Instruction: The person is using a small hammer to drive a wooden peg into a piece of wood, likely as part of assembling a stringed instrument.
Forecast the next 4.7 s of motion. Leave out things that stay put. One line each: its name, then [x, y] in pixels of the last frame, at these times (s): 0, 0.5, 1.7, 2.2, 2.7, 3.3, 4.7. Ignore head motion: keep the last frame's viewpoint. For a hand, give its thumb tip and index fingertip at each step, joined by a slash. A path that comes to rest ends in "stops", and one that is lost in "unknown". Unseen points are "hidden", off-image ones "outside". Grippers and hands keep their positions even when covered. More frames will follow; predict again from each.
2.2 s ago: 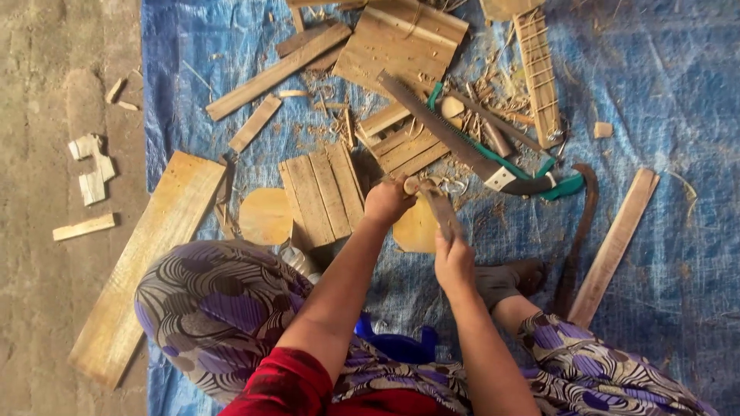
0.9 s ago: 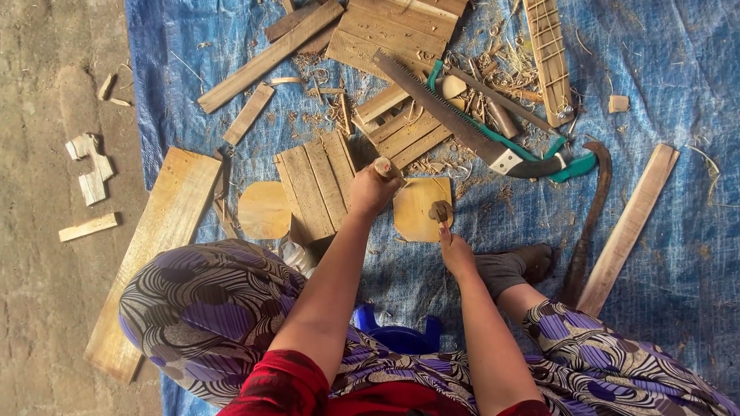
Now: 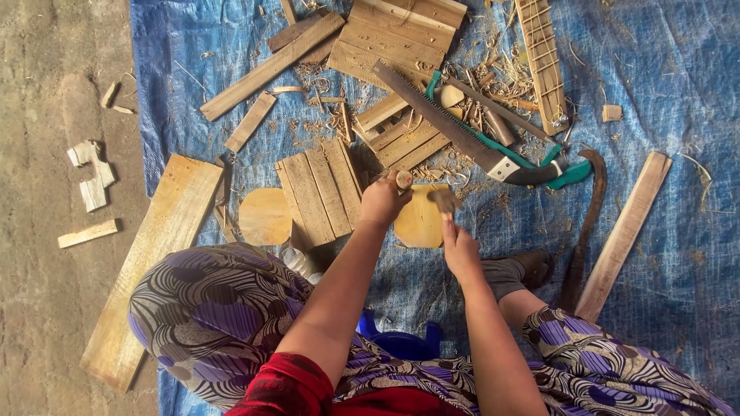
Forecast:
claw hammer with wooden handle: [446, 214] [440, 208] [442, 205] [438, 209] [465, 210] [468, 209] [437, 209]
chisel with round wooden handle: [402, 181] [413, 182] [414, 178] [412, 181] [390, 166] [398, 175] [412, 180]
left hand: [415, 192]/[397, 179] [417, 193]/[403, 180] [418, 193]/[406, 179] [416, 193]/[407, 177] [399, 178]/[388, 176] [407, 185]/[398, 169] [416, 192]/[404, 176]
right hand: [448, 220]/[446, 235] [433, 221]/[436, 234] [440, 220]/[441, 217] [436, 221]/[438, 228] [465, 218]/[449, 244] [469, 219]/[454, 239] [435, 226]/[437, 215]

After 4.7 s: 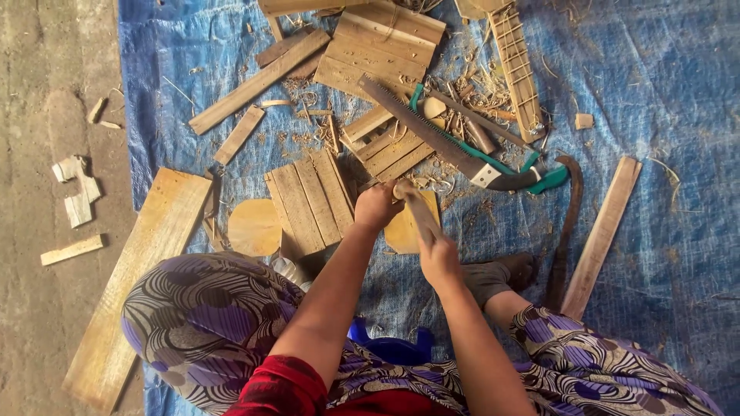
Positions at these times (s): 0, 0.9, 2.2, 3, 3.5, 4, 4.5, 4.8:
claw hammer with wooden handle: [424, 218] [415, 220] [408, 214] [446, 222] stops
chisel with round wooden handle: [400, 192] [399, 191] [388, 191] [408, 194] [399, 189] [383, 178] stops
left hand: [404, 204]/[393, 188] [404, 203]/[394, 185] [399, 199]/[392, 183] [418, 201]/[408, 187] [407, 195]/[401, 180] [394, 186]/[389, 174] stops
right hand: [423, 235]/[425, 225] [421, 232]/[421, 237] [412, 227]/[409, 230] [443, 224]/[430, 222] [440, 229]/[431, 253] stops

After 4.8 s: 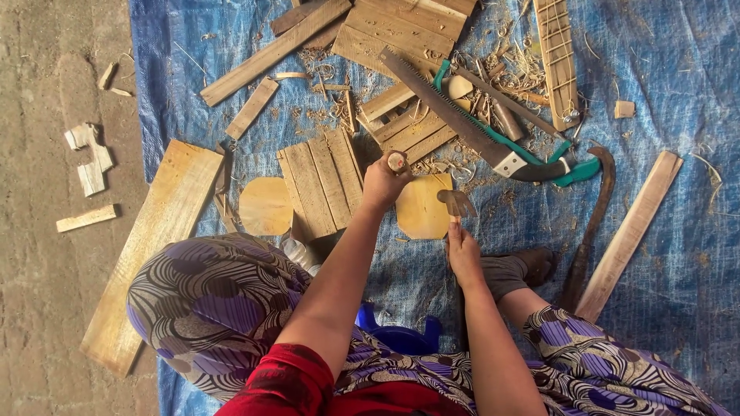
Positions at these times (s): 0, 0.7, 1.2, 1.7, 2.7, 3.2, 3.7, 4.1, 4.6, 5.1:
claw hammer with wooden handle: [456, 214] [458, 231] [476, 243] [487, 252] [462, 231] [460, 214] [455, 221] [487, 199] [440, 194] [438, 192]
chisel with round wooden handle: [398, 164] [413, 184] [420, 187] [424, 183] [422, 188] [412, 176] [387, 170] [402, 162] [406, 165] [417, 167]
left hand: [408, 176]/[405, 160] [417, 193]/[411, 181] [421, 199]/[415, 184] [428, 195]/[421, 179] [423, 196]/[420, 180] [421, 184]/[412, 173] [397, 179]/[393, 165] [414, 173]/[399, 174] [418, 175]/[401, 165] [421, 181]/[410, 165]
right hand: [455, 222]/[447, 244] [448, 240]/[445, 217] [468, 253]/[449, 243] [469, 258]/[456, 236] [460, 227]/[437, 251] [462, 221]/[447, 246] [456, 229]/[447, 248] [485, 215]/[461, 229] [441, 207]/[439, 219] [441, 209]/[441, 190]

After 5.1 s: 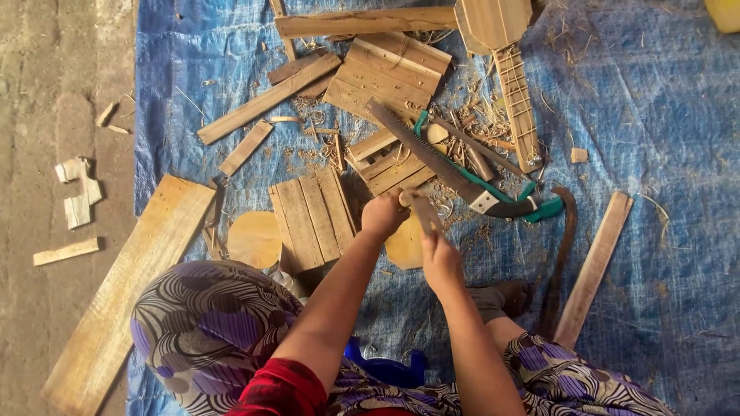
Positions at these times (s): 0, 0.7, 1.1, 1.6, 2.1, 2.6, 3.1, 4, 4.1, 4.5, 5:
claw hammer with wooden handle: [425, 218] [428, 225] [473, 246] [440, 230] [446, 252] stops
chisel with round wooden handle: [405, 200] [403, 205] [404, 202] [399, 202] [413, 230] [402, 219] [379, 202] [379, 203] [379, 202] [382, 202] [386, 206]
left hand: [408, 213]/[398, 198] [405, 215]/[397, 200] [405, 213]/[398, 198] [404, 216]/[397, 203] [424, 243]/[424, 243] [410, 226]/[401, 211] [389, 212]/[382, 201] [389, 215]/[386, 203] stops
right hand: [428, 233]/[428, 217] [427, 238]/[426, 249] [455, 231]/[445, 267] [439, 241]/[433, 256] [451, 260]/[440, 278] [448, 256]/[440, 276] stops

